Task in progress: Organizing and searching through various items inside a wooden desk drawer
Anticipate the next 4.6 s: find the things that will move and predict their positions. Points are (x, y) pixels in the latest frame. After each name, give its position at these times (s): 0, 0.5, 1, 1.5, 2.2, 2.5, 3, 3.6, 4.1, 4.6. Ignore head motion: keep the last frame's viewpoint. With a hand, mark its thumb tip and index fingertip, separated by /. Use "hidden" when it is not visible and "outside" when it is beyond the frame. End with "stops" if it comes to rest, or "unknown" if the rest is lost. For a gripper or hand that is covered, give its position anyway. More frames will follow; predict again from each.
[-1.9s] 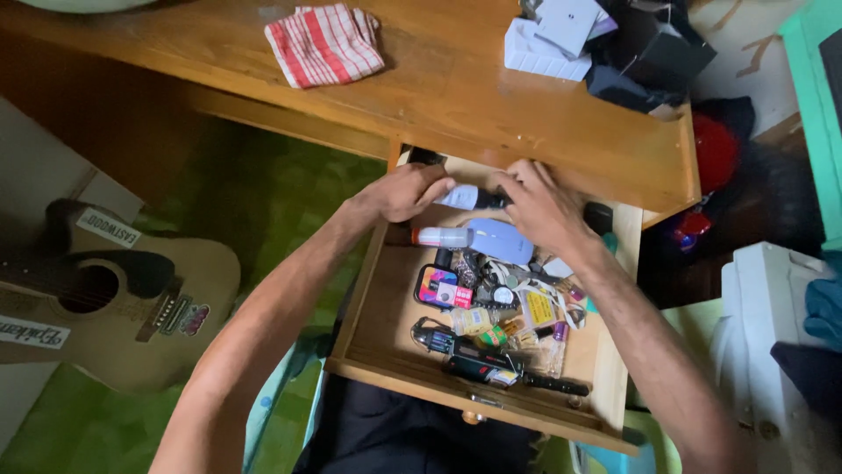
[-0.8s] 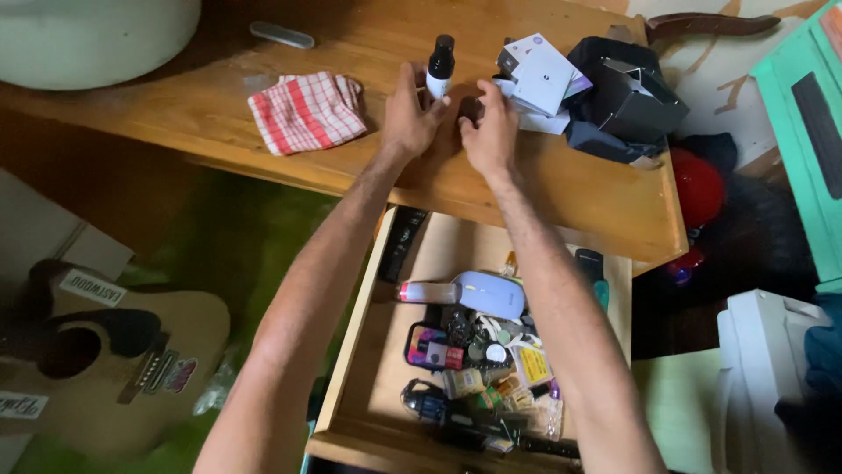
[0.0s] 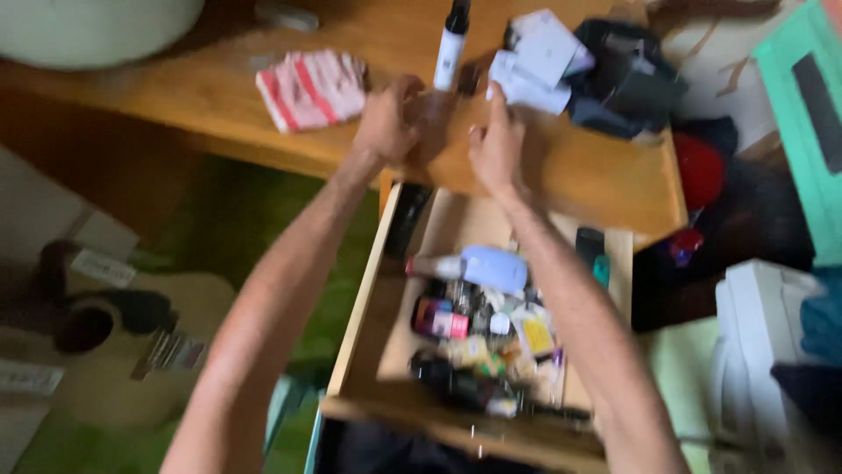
black cosmetic tube: (407, 221) (411, 224) (406, 219) (412, 223) (441, 261) (444, 255) (455, 251) (470, 243) (491, 266) (488, 280)
small translucent white bottle with red label: (434, 267) (434, 267) (443, 266) (514, 226) (485, 252) (491, 256) (491, 225) (503, 235) (511, 272) (494, 287)
left hand: (414, 119)/(417, 86) (399, 232)/(400, 232) (414, 251)/(406, 236) (408, 241)/(403, 233) (439, 216)/(437, 191) (431, 210)/(430, 189) (446, 259)/(441, 224) (458, 225)/(464, 235) (498, 275)/(482, 264) (496, 290)/(479, 293)
right hand: (476, 126)/(490, 83) (443, 256)/(440, 246) (450, 281)/(442, 258) (530, 203)/(510, 212) (457, 261)/(467, 245) (455, 259)/(469, 254) (466, 244)/(479, 219) (493, 227)/(494, 215) (515, 252)/(506, 253) (504, 258)/(484, 283)

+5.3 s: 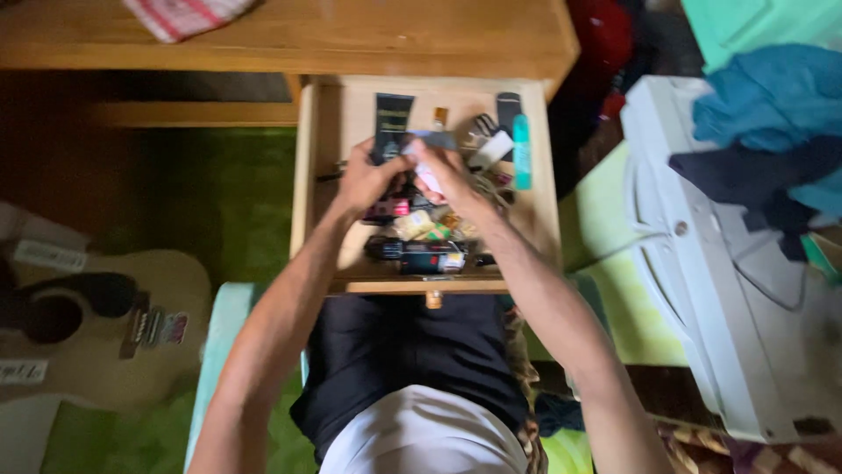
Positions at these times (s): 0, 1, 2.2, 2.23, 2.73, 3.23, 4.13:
black cosmetic tube: (391, 128) (371, 113) outside stops
small translucent white bottle with red label: (425, 167) (436, 154) outside outside outside outside outside
light blue computer mouse: (435, 140) (435, 140) (435, 140) (435, 140) (435, 140) (435, 140) (419, 150)
left hand: (415, 159)/(401, 156) (377, 132)/(377, 116) outside outside outside outside (287, 40)/(280, 39)
right hand: (417, 140)/(414, 164) (441, 137)/(423, 149) outside outside outside outside (418, 157)/(408, 126)

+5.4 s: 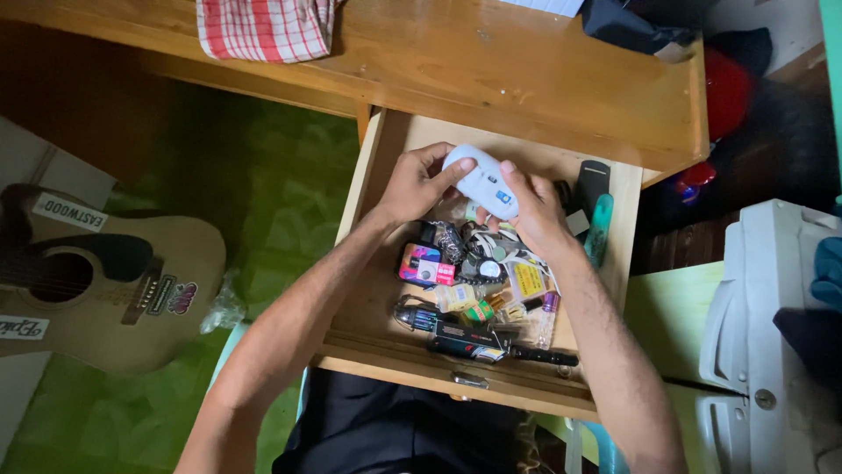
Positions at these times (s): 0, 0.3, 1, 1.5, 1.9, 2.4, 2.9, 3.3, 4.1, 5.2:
light blue computer mouse: (482, 182) (486, 185) (471, 183) (467, 184) (571, 93) (545, 23) (540, 20) (549, 36) stops
teal highlighter: (599, 230) (599, 230) (599, 230) (599, 230) (599, 230) (599, 230) (599, 230) (599, 230) (599, 230) (566, 227)
black pen: (381, 226) (381, 226) (381, 226) (381, 226) (381, 226) (381, 226) (381, 226) (381, 226) (381, 226) (417, 184)
left hand: (471, 165)/(471, 167) (467, 190)/(470, 159) (456, 184)/(459, 157) (459, 186)/(463, 157) (468, 182)/(468, 171) (461, 189)/(462, 183) (457, 184)/(456, 174) (461, 189)/(465, 181) (463, 279)/(467, 216) (460, 255)/(472, 206)
right hand: (504, 163)/(488, 182) (505, 171)/(489, 185) (493, 179)/(478, 171) (483, 187)/(477, 163) (565, 105)/(585, 83) (541, 44)/(555, 18) (550, 43)/(544, 15) (538, 92)/(531, 66) (551, 257)/(532, 230) (553, 241)/(562, 225)

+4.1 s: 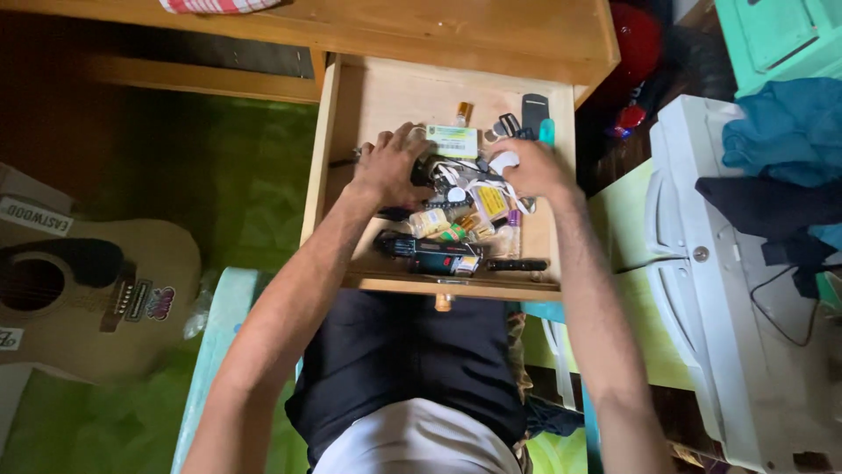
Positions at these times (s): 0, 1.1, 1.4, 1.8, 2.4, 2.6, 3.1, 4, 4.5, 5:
teal highlighter: (546, 134) (517, 147) (490, 150) (481, 156) (474, 191) (469, 191) (467, 185) (519, 49) (552, 3) hidden
black pen: (343, 162) (377, 121) (386, 110) (396, 113) stops
green and white flat packet: (451, 142) (451, 142) (451, 142) (451, 142) (451, 142) (451, 142) (451, 142) (451, 142) (451, 142) (468, 154)
left hand: (433, 202)/(429, 147) (428, 180)/(430, 129) (456, 191)/(435, 152) (448, 161)/(448, 134) (445, 192)/(450, 168) (448, 200)/(444, 174) (453, 190)/(445, 163) (444, 117)/(452, 66) (454, 111)/(455, 82) (478, 153)/(477, 129)
right hand: (508, 173)/(489, 155) (507, 157)/(513, 141) (492, 140)/(499, 127) (493, 136)/(489, 150) (468, 187)/(471, 200) (462, 185)/(461, 195) (468, 175)/(462, 192) (535, 71)/(533, 70) (565, 14)/outside (568, 7)/(581, 33)

